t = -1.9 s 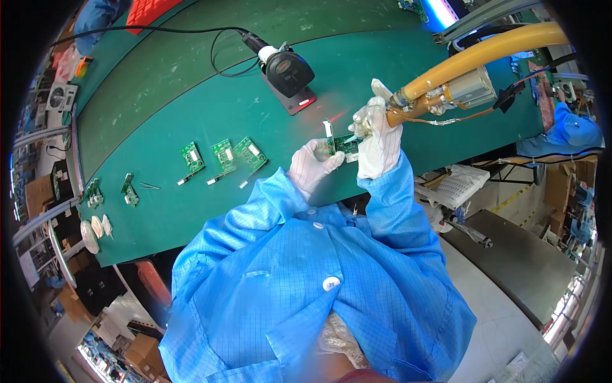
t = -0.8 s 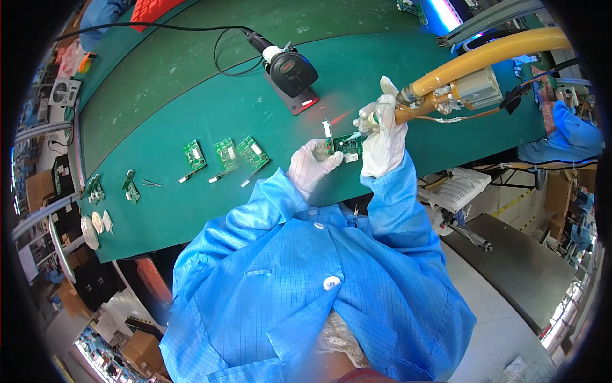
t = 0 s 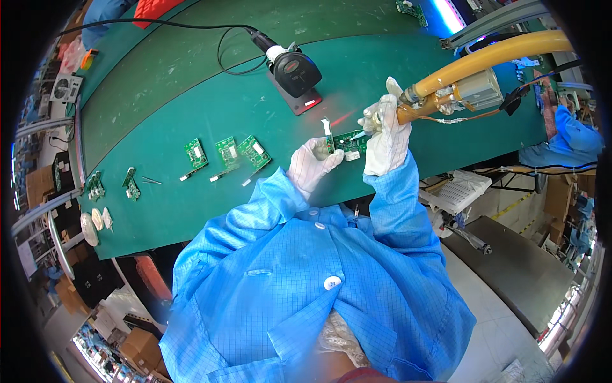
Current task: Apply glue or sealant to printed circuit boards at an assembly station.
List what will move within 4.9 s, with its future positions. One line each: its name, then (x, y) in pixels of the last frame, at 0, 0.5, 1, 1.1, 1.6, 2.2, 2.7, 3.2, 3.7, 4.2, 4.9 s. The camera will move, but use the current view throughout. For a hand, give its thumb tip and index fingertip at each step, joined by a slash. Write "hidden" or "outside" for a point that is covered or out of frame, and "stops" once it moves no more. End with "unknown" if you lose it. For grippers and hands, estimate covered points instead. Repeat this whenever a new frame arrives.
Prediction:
glue dispenser gun with yellow hose: (444, 100) (447, 102) (448, 101) (453, 103) (455, 91) (453, 26) stops
green circuit board: (347, 144) (347, 144) (332, 149) (330, 144) (326, 141) (336, 139) (318, 106) (316, 103) (318, 102) (299, 157) (215, 168)
left hand: (339, 154)/(332, 146) (340, 153)/(333, 149) (329, 160)/(322, 144) (321, 162)/(319, 143) (315, 167)/(316, 154) (317, 163)/(325, 152) (311, 160)/(300, 133) (313, 162)/(303, 138) (314, 163)/(306, 139) (294, 170)/(287, 152) (205, 178)/(208, 174)
right hand: (387, 100)/(390, 83) (392, 104)/(391, 87) (399, 101)/(394, 86) (404, 103)/(400, 87) (418, 95)/(413, 83) (338, 144)/(335, 162) (331, 101)/(324, 116) (323, 106)/(321, 117) (314, 116)/(323, 113) (304, 146)/(300, 141) (302, 158)/(309, 189)

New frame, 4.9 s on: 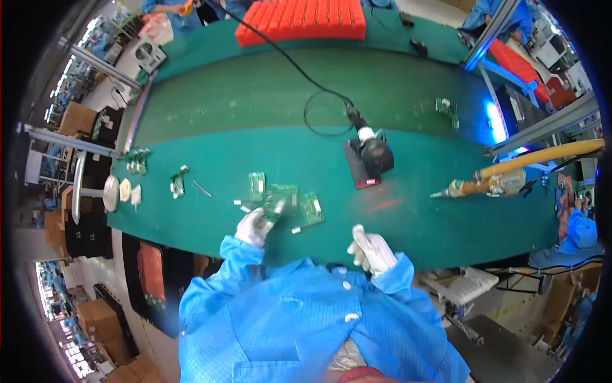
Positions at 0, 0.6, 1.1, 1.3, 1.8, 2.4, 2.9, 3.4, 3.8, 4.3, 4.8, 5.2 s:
glue dispenser gun with yellow hose: (491, 184) (491, 184) (506, 159) (506, 167) (506, 167) (506, 167) (506, 167) (487, 192) (481, 198) (477, 203) stops
green circuit board: (274, 205) (233, 185) stops
green circuit board: (446, 108) (446, 108) (446, 108) (446, 108) (463, 141) (421, 246) (395, 234) (390, 214) (395, 218) (400, 217) stops
left hand: (260, 210)/(264, 207) (215, 192)/(223, 203) (293, 179)/(294, 191) (299, 189)/(298, 203) (331, 208)/(326, 214) (405, 255)/(409, 229) (375, 217)/(378, 220) (369, 201)/(378, 210) (386, 217)/(383, 211) (391, 222)/(389, 209) stops
right hand: (362, 227)/(355, 253) (424, 219)/(415, 236) (458, 162)/(465, 161) (454, 135)/(460, 135) (474, 156)/(472, 158) (426, 248)/(424, 233) (472, 188)/(492, 183) (456, 178)/(454, 173) (443, 187)/(443, 177) (435, 191)/(439, 179) stops

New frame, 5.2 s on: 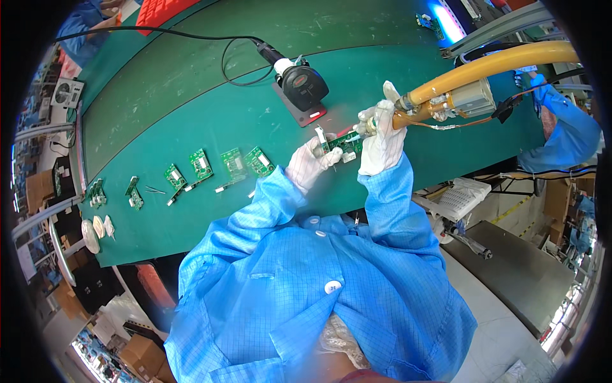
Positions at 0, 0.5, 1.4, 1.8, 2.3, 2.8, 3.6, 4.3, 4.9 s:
glue dispenser gun with yellow hose: (440, 106) (444, 105) (432, 105) (432, 103) (431, 108) (441, 110) (453, 135) (457, 128) (456, 124)
green circuit board: (345, 146) (341, 143) (337, 146) (337, 145) (335, 146) (324, 140) (321, 141) (326, 144) (320, 121)
left hand: (342, 154)/(337, 138) (337, 152)/(332, 136) (339, 160)/(332, 137) (339, 158)/(332, 137) (337, 158)/(329, 137) (322, 167)/(322, 140) (309, 164)/(320, 145) (313, 162)/(324, 151) (315, 140)/(323, 128)
right hand: (383, 103)/(386, 88) (390, 101)/(389, 87) (370, 104)/(375, 88) (371, 106)/(374, 86) (379, 106)/(376, 89) (386, 108)/(381, 91) (405, 128)/(404, 111) (411, 125)/(411, 109) (414, 121)/(414, 106)

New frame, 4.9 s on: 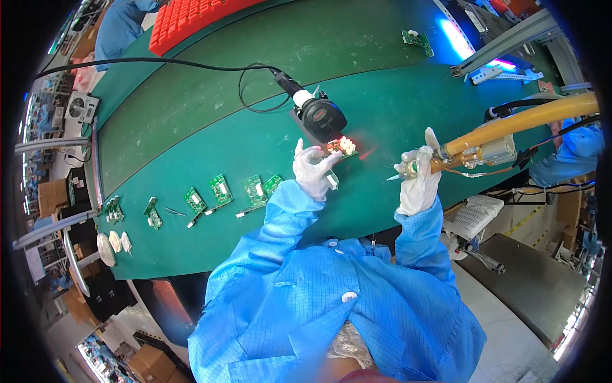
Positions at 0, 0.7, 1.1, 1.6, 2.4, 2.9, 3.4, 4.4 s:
glue dispenser gun with yellow hose: (469, 157) (470, 156) (471, 155) (470, 151) (470, 139) stops
left hand: (333, 166)/(341, 156) (340, 160)/(346, 147) (340, 156)/(345, 145) (339, 157)/(344, 147) (341, 153)/(346, 150) (342, 149)/(344, 146) (342, 149)/(342, 147) (342, 152)/(348, 145)
right hand: (428, 150)/(428, 133) (432, 150)/(429, 132) (433, 149)/(429, 132) (430, 145)/(429, 129) (427, 136)/(427, 123) (436, 141)/(430, 127) stops

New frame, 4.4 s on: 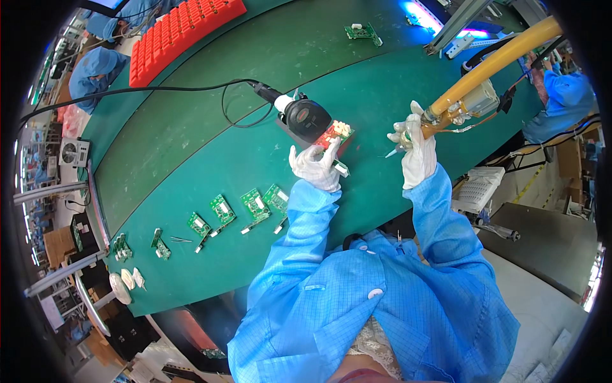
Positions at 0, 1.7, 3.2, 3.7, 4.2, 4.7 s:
glue dispenser gun with yellow hose: (456, 110) (446, 90) (439, 72) (439, 72) (431, 38) (450, 99)
green circuit board: (335, 137) (240, 250) stops
green circuit board: (361, 33) (361, 33) (435, 204) (356, 192) (360, 180) (365, 171)
left hand: (333, 150)/(338, 142) (232, 262)/(227, 262) (389, 178)/(381, 157) (323, 168)/(330, 168) (330, 177)/(334, 176) (343, 172)/(344, 169)
right hand: (420, 118)/(414, 106) (418, 110)/(414, 97) (422, 185)/(424, 179) (429, 98)/(450, 78) (401, 46)/(400, 50) (409, 107)/(393, 98)

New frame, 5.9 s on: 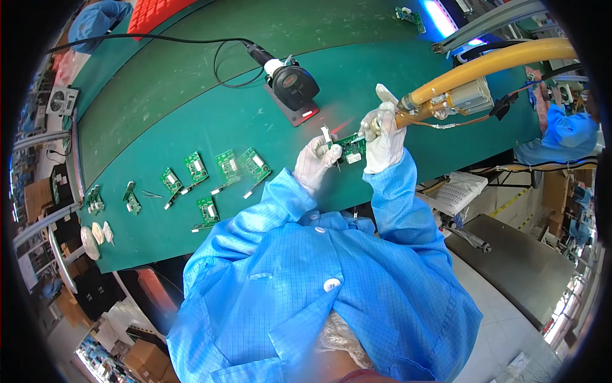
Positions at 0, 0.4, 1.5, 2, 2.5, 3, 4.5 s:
glue dispenser gun with yellow hose: (439, 103) (438, 102) (426, 101) (427, 101) (429, 104) (434, 69) (451, 61)
green circuit board: (350, 148) (349, 148) (344, 147) (344, 147) (341, 144) (332, 153) (319, 123)
left hand: (339, 148)/(335, 139) (338, 148)/(334, 138) (335, 151)/(330, 138) (334, 151)/(332, 137) (333, 148)/(329, 135) (328, 174)/(322, 154) (313, 147)/(314, 127)
right hand: (385, 106)/(379, 92) (393, 107)/(379, 92) (372, 108)/(370, 89) (378, 105)/(367, 92) (383, 108)/(366, 93) (399, 79)/(391, 69) (351, 156)/(351, 147)

